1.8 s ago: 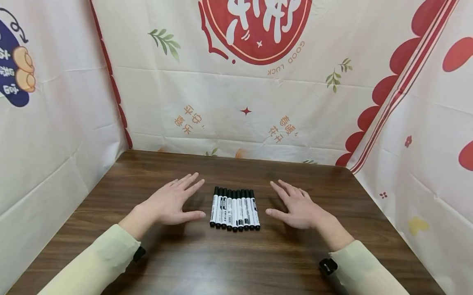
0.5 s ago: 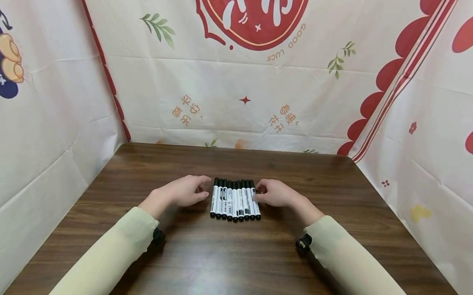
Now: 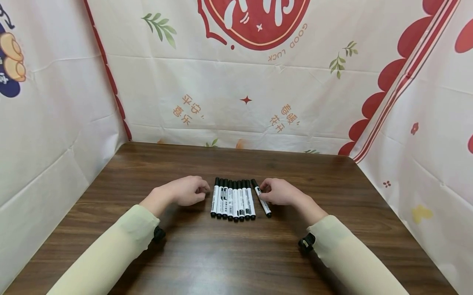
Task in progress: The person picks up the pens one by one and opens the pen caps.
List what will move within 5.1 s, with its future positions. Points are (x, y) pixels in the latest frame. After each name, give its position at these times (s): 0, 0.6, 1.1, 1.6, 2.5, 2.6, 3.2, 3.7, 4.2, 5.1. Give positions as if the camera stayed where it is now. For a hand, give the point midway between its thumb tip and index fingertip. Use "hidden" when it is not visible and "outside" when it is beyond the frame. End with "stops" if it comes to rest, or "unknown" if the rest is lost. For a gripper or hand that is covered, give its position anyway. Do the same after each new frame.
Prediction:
white marker pen: (263, 201) (274, 197) (269, 187) (262, 186) (254, 186) (253, 186) (247, 186) (248, 182) (244, 181) (244, 179)
black pen cap: (254, 183) (260, 184) (253, 180) (244, 181) (232, 186) (231, 186) (226, 182) (225, 180) stops
left hand: (214, 193) (212, 198) (218, 191) (229, 184) (240, 186) (241, 187) (240, 185) (239, 182) stops
right hand: (267, 193) (276, 193) (275, 188) (265, 185) (254, 187) (252, 187) (249, 186) (251, 182) stops

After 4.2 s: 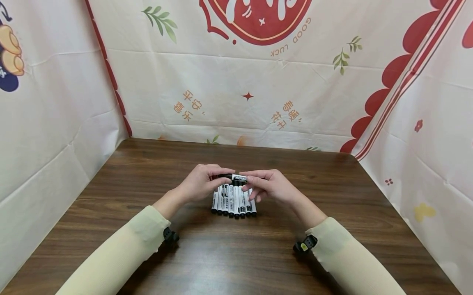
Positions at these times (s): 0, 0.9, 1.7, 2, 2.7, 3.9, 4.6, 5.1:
white marker pen: (245, 179) (245, 177) (245, 176) (246, 176) (259, 173) (259, 178) (257, 177) (260, 176)
black pen cap: (226, 176) (225, 176) (224, 176) (225, 176) (208, 168) (213, 170) (213, 171) (201, 168)
left hand: (241, 178) (239, 178) (238, 180) (240, 180) (222, 171) (223, 174) (221, 173) (209, 171)
right hand: (251, 177) (250, 178) (251, 177) (253, 178) (265, 174) (265, 179) (265, 180) (269, 179)

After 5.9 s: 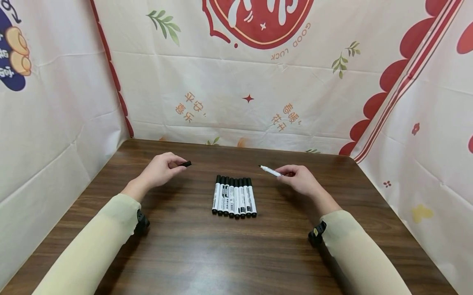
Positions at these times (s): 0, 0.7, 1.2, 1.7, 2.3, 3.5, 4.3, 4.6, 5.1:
white marker pen: (275, 173) (289, 171) (295, 170) (296, 170) (297, 169) (301, 169) stops
black pen cap: (186, 165) (173, 161) (167, 162) stops
left hand: (193, 166) (180, 163) (173, 164) stops
right hand: (284, 175) (298, 174) (305, 173) (307, 172) (308, 170) stops

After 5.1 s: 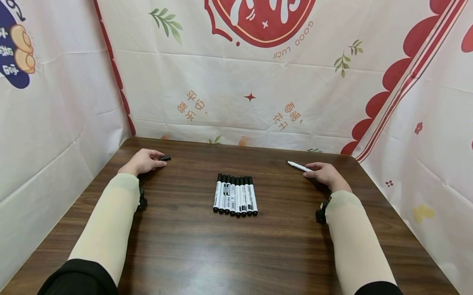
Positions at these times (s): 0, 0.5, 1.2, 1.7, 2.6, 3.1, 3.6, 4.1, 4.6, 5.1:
white marker pen: (253, 199) (253, 199) (253, 199) (253, 199) (253, 199) (254, 200) (260, 196) (274, 192) (280, 191) (278, 187)
black pen cap: (251, 180) (251, 180) (251, 180) (251, 180) (251, 180) (251, 181) (252, 179) (257, 181) (262, 185) (260, 182)
left hand: (172, 160) (167, 156) (180, 152) (205, 165) (227, 181) (230, 187) stops
right hand: (312, 171) (317, 168) (305, 161) (281, 174) (260, 187) (260, 187) (263, 186) (275, 189) (283, 189) (281, 185)

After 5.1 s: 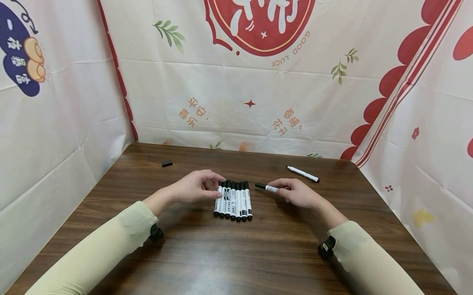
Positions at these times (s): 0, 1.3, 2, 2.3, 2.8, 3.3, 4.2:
white marker pen: (278, 191) (252, 190) (250, 187) (249, 186) (247, 185) stops
black pen cap: (260, 186) (233, 188) (231, 186) (231, 185) (228, 183) stops
left hand: (231, 189) (242, 191) (244, 188) (244, 188) (241, 186) stops
right hand: (280, 189) (255, 189) (253, 187) (252, 186) (252, 184) stops

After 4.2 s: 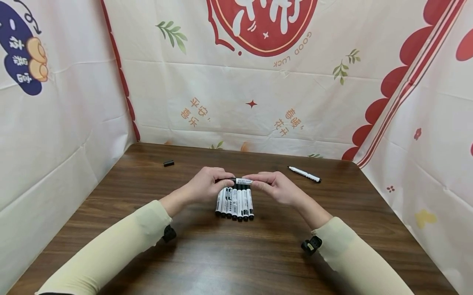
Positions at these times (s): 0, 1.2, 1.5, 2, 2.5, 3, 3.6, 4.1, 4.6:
white marker pen: (250, 182) (271, 173) (261, 177) (266, 177) (285, 172) (297, 176) (303, 184) (306, 182) (309, 180)
black pen cap: (230, 180) (207, 165) (211, 168) (207, 168) (191, 158) (170, 159) (163, 169) stops
left hand: (242, 182) (222, 170) (225, 170) (218, 169) (200, 159) (178, 160) (169, 169) stops
right hand: (255, 182) (275, 175) (269, 177) (275, 178) (290, 173) (303, 176) (311, 184) (318, 184) (322, 182)

